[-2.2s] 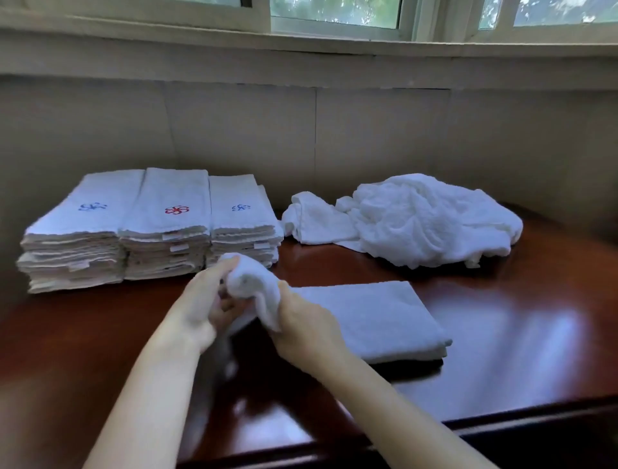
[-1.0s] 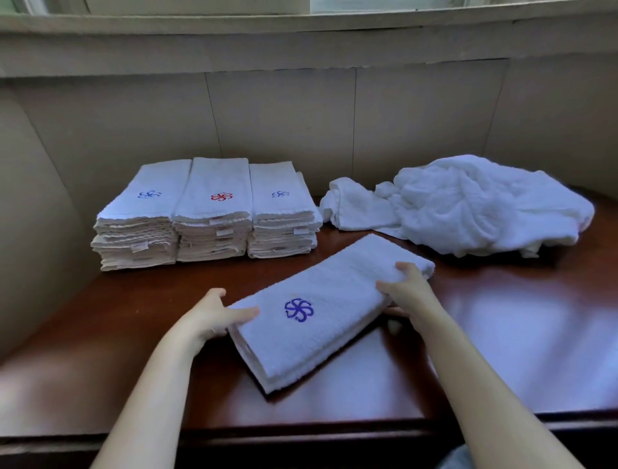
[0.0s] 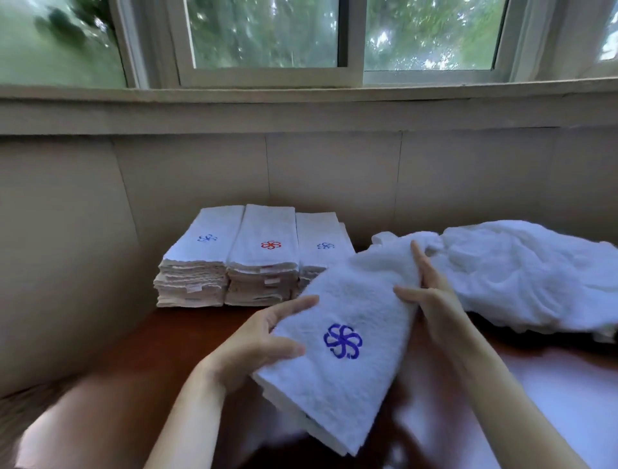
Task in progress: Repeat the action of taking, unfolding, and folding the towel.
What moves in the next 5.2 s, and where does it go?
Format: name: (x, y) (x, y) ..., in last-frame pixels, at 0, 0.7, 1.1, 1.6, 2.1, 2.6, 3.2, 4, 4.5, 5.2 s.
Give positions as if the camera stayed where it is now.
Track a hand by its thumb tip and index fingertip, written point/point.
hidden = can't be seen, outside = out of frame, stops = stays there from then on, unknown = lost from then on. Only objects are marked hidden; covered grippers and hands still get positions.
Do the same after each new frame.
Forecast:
white towel with purple flower emblem: (348, 329) (219, 233) (213, 234) (210, 233) (207, 232) (204, 226) stops
white towel with purple flower emblem: hidden hidden hidden hidden hidden (509, 274) (527, 286) (343, 388) (346, 397) (351, 393)
left hand: (302, 357)/(321, 304) (183, 242)/(179, 239) (169, 236)/(158, 231) (216, 242)/(214, 232) (222, 254)/(231, 246) (422, 285)/(425, 274) (504, 355)/(479, 309) (344, 368)/(342, 367) (311, 365)/(321, 357) (299, 379)/(304, 351)
right hand: (390, 291)/(405, 238) (228, 227)/(234, 231) (230, 230)/(230, 229) (225, 250)/(221, 255) (307, 240)/(306, 243) (506, 289)/(514, 268) (511, 333)/(513, 316) (400, 380)/(399, 377) (406, 380)/(383, 336) (422, 424)/(414, 379)

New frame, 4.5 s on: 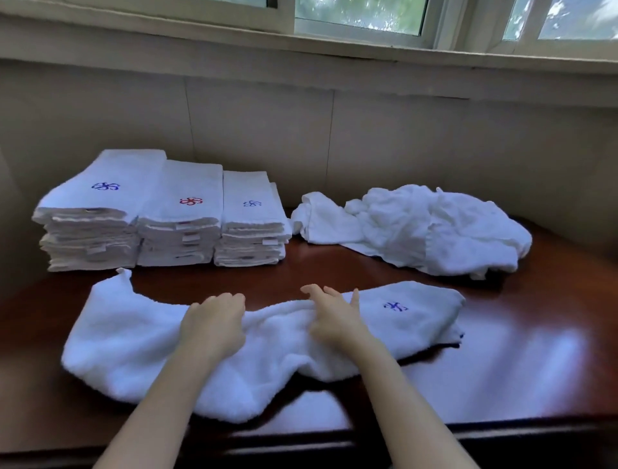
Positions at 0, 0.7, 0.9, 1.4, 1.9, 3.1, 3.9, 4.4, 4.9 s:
white towel with purple flower emblem: (266, 343) (269, 338) (269, 350) (260, 281) (263, 343) (215, 202) (271, 366) (237, 353) (220, 326)
left hand: (230, 318)/(241, 309) (216, 330)/(222, 305) (202, 368)/(205, 355) (170, 297)/(197, 268) (237, 347)/(242, 332) outside/(13, 128) (195, 340)/(183, 359) (125, 278)/(129, 283) (79, 224)/(73, 228)
right hand: (321, 323)/(303, 287) (330, 357)/(327, 321) (341, 351)/(333, 328) (352, 323)/(338, 293) (335, 324)/(315, 300) (428, 161)/(408, 157) (411, 330)/(406, 337) (349, 275)/(339, 262) (347, 235)/(344, 234)

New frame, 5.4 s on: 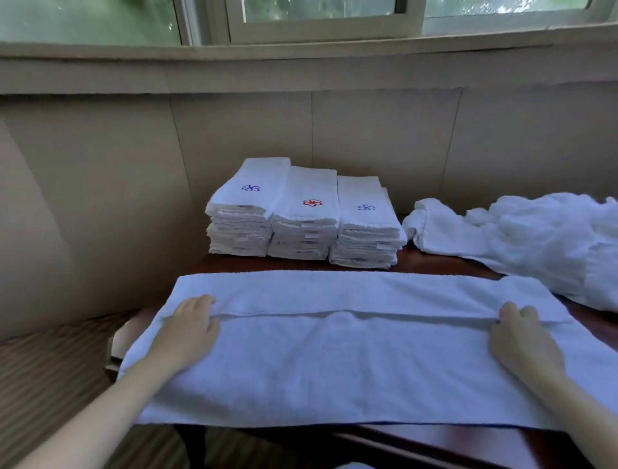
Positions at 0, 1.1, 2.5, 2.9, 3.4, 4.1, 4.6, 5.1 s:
white towel with purple flower emblem: (352, 346) (362, 348) (373, 355) (390, 351) (331, 300) (355, 306) (380, 325) (392, 326)
left hand: (212, 317)/(213, 303) (388, 310)/(374, 289) (258, 409)/(268, 346) (134, 344)/(166, 330) (195, 263)/(190, 269) (348, 280)/(342, 278) (351, 296)/(337, 277) (348, 291)/(333, 272)
right hand: (510, 326)/(507, 327) (554, 300)/(569, 300) (285, 371)/(283, 334) (295, 362)/(283, 352) (361, 268)/(365, 275) (487, 304)/(481, 298) outside (371, 299)/(375, 290)

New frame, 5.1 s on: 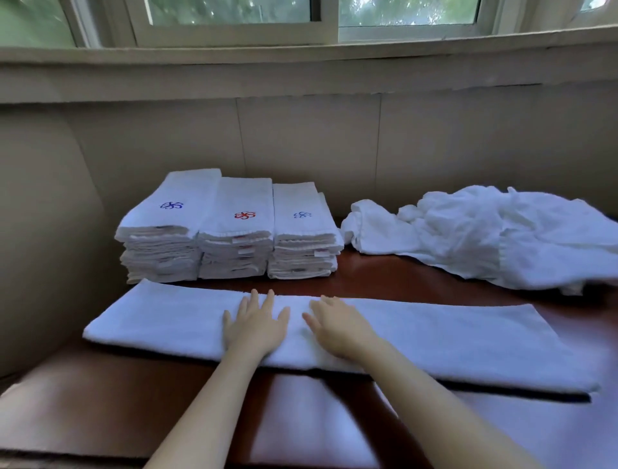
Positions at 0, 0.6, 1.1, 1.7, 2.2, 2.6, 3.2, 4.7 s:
white towel with purple flower emblem: (333, 337) (341, 332) (384, 336) (420, 322) (428, 334) (421, 337) (425, 334) (345, 337)
left hand: (285, 306)/(269, 288) (151, 320)/(119, 345) (301, 333)/(315, 332) (324, 301)/(320, 279) (335, 322)/(307, 294) (324, 319)/(299, 300) (324, 301)/(312, 303) (281, 350)/(276, 329)
right hand: (308, 312)/(314, 301) (302, 314)/(309, 295) (350, 258)/(335, 281) (516, 283)/(518, 281) (531, 312)/(549, 317) (534, 325)/(553, 294) (326, 363)/(341, 302) (392, 314)/(410, 293)

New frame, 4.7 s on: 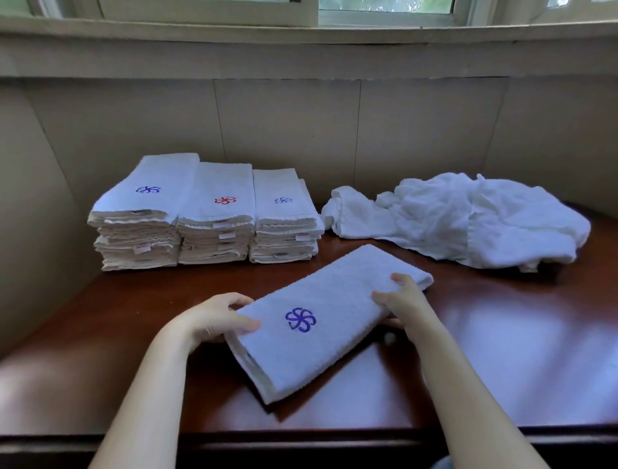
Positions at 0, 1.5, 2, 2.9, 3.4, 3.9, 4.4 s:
white towel with purple flower emblem: (326, 314) (285, 191) (278, 190) (284, 188) stops
white towel with gray flower emblem: hidden hidden hidden (511, 237) (529, 271) (426, 298) (314, 311)
left hand: (265, 328)/(260, 309) (261, 207)/(263, 195) (259, 213)/(257, 205) (434, 257)/(436, 238) (524, 309)/(512, 285) (301, 282)/(301, 293) (275, 300)/(281, 263)
right hand: (371, 292)/(387, 273) (302, 193)/(305, 197) (289, 195)/(289, 191) (482, 247)/(490, 217) (494, 293)/(481, 287) (433, 316)/(424, 303) (355, 303)/(343, 293)

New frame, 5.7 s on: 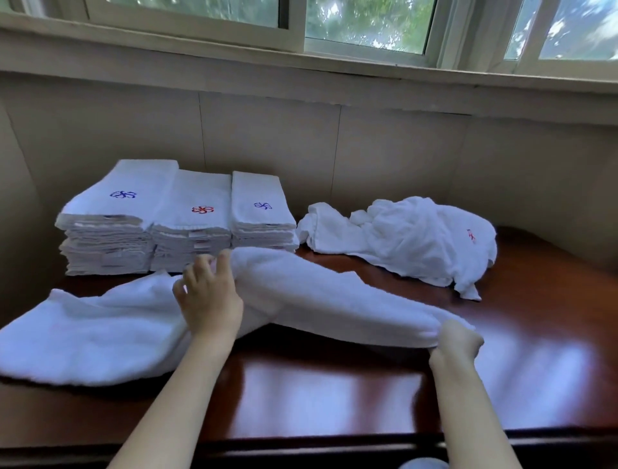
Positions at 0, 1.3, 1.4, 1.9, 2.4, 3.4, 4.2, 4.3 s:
white towel with gray flower emblem: (237, 309) (241, 354) (238, 351) (235, 358) (232, 355) (278, 227) (324, 269) (350, 257)
left hand: (222, 289)/(222, 259) (327, 310)/(326, 246) (327, 300)/(344, 281) (295, 285)/(287, 307) (254, 278)/(265, 296) outside (260, 114)/(287, 116) (273, 104)/(298, 103)
right hand: (446, 332)/(450, 322) (359, 305)/(342, 292) (338, 309)/(329, 298) (367, 326)/(356, 314) (329, 367)/(303, 353) (314, 240)/(323, 225) (449, 125)/(436, 101) (474, 93)/(469, 53)

